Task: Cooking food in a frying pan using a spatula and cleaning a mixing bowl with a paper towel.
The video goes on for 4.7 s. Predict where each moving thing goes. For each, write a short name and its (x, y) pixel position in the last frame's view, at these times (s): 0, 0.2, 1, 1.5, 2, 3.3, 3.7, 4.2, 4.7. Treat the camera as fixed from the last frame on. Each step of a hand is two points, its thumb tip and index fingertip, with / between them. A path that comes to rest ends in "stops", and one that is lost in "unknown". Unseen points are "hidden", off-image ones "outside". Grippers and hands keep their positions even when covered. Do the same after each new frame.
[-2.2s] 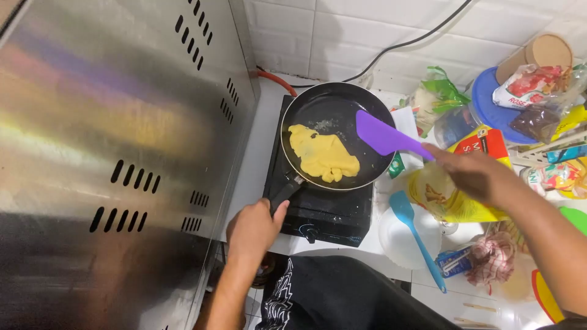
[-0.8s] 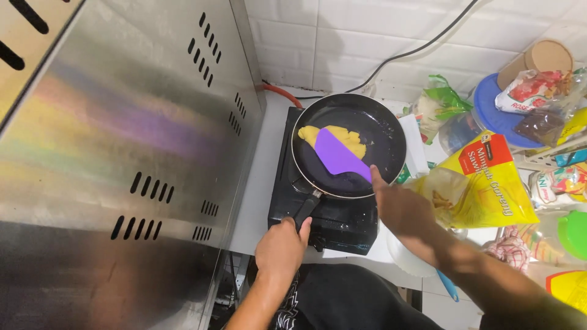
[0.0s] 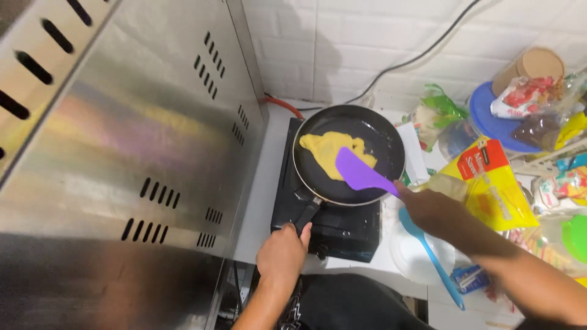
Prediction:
purple silicone spatula: (379, 182) (397, 158) (419, 152) (377, 170) (400, 153) (410, 160) (359, 193) (373, 193) (370, 168)
yellow dough: (332, 152) (338, 155) (338, 155) (340, 155) (332, 164) (332, 164) (314, 172) (334, 148) (336, 151)
left hand: (310, 226)/(292, 244) (309, 226)/(291, 244) (310, 226)/(291, 244) (310, 226)/(292, 243) (306, 225)/(289, 244) (293, 220)/(277, 235) (313, 232)/(295, 250) stops
right hand: (410, 211)/(397, 183) (433, 187)/(415, 161) (448, 197)/(436, 163) (397, 197)/(393, 179) (446, 177)/(427, 164) (441, 175)/(430, 167) (374, 202)/(374, 197) (405, 211)/(378, 210) (384, 194)/(383, 172)

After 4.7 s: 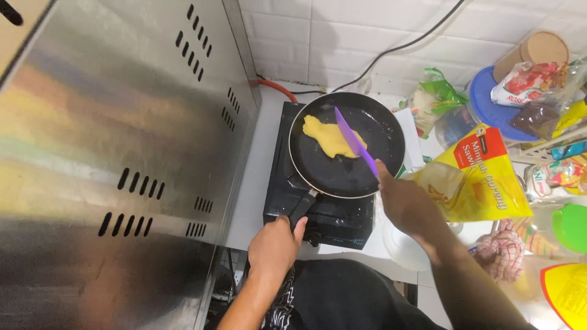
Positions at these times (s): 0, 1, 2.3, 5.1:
purple silicone spatula: (366, 156) (379, 149) (380, 129) (406, 157)
black frying pan: (347, 145) (347, 145) (345, 145) (373, 151)
left hand: (305, 219)/(286, 238) (303, 218)/(283, 235) (286, 205)/(265, 217) (291, 268)/(261, 243)
right hand: (379, 183)/(378, 160) (406, 204)/(391, 162) (421, 149)/(396, 133) (438, 193)/(436, 202)

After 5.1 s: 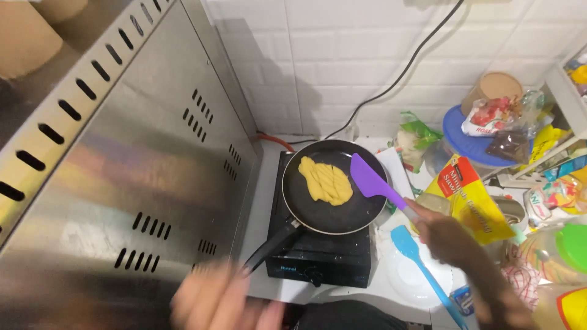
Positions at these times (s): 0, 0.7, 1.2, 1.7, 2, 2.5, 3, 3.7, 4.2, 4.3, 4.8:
purple silicone spatula: (389, 192) (335, 206) (383, 165) (331, 171) (350, 210) (378, 196) (333, 220) (379, 205) (328, 218) (330, 217) (360, 197)
yellow dough: (326, 181) (302, 185) (307, 189) (303, 198) (304, 201) (312, 205) (300, 206) (310, 204) (297, 194) (300, 189) (310, 188)
left hand: (272, 295)/(242, 272) (283, 256)/(266, 269) (280, 252)/(263, 260) (269, 247)/(253, 257) (271, 248)/(253, 255) (274, 255)/(257, 263) (280, 253)/(263, 262) (288, 259)/(269, 268) (293, 263)/(273, 260) stops
right hand: (423, 223)/(424, 232) (369, 241)/(350, 213) (417, 173)/(399, 164) (370, 167)/(350, 165) (403, 217)/(371, 209) (411, 208)/(399, 209) (369, 250)/(364, 244) (424, 216)/(387, 203) (347, 231)/(356, 246) (355, 233)/(347, 235) (383, 222)/(379, 206)

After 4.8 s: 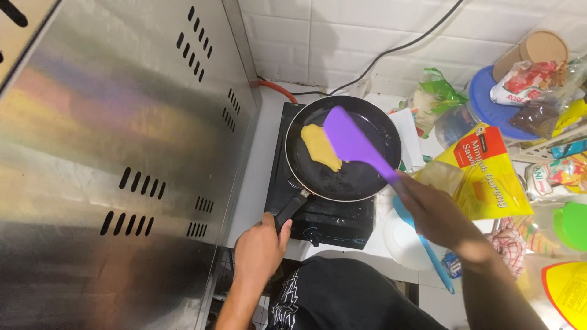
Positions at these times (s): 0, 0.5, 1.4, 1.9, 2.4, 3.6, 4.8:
purple silicone spatula: (375, 160) (369, 163) (369, 152) (385, 173) (385, 175) (384, 153) (403, 148)
yellow dough: (320, 147) (320, 147) (328, 155) (332, 150) (334, 149) (329, 143) (332, 141)
left hand: (289, 223)/(269, 222) (293, 222)/(272, 229) (298, 223)/(277, 227) (299, 224)/(278, 234) stops
right hand: (400, 191)/(393, 172) (405, 186)/(385, 165) (400, 179)/(381, 157) (415, 192)/(393, 173) (421, 198)/(398, 175) (398, 174)/(393, 157) (428, 181)/(423, 149)

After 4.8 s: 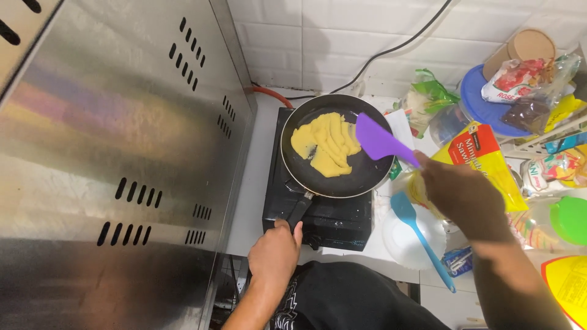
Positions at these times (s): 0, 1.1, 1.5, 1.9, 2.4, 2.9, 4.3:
purple silicone spatula: (400, 150) (354, 151) (345, 153) (342, 155) (404, 147) (368, 150) (374, 123)
left hand: (301, 226)/(281, 237) (303, 228)/(284, 239) (303, 225)/(283, 237) (304, 225)/(284, 238) (298, 222)/(278, 236) (295, 220)/(280, 235) (286, 210)/(264, 222)
right hand: (426, 182)/(420, 150) (372, 178)/(369, 150) (362, 168)/(358, 155) (366, 171)/(358, 155) (444, 183)/(426, 156) (384, 172)/(381, 152) (413, 127)/(393, 122)

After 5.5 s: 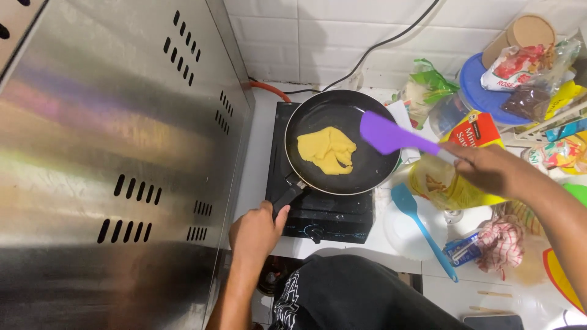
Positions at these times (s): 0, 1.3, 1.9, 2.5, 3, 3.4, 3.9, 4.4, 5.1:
purple silicone spatula: (410, 140) (356, 156) (366, 143) (400, 141) (347, 157) (341, 173) (404, 150) (333, 167) (363, 141)
yellow dough: (327, 149) (327, 149) (327, 149) (327, 149) (310, 139) (306, 147) (317, 149) (302, 137) (320, 130)
left hand: (286, 208)/(268, 219) (292, 213)/(272, 226) (292, 213)/(274, 228) (292, 213)/(273, 229) (295, 216)/(277, 230) (297, 213)/(279, 227) (294, 213)/(276, 228) (308, 223)/(289, 236) (304, 220)/(285, 233)
right hand: (458, 161)/(436, 142) (387, 179)/(376, 161) (403, 161)/(387, 146) (442, 179)/(426, 152) (361, 189)/(363, 164) (386, 213)/(361, 188) (463, 184)/(417, 151) (352, 202)/(349, 184) (391, 175)/(383, 157)

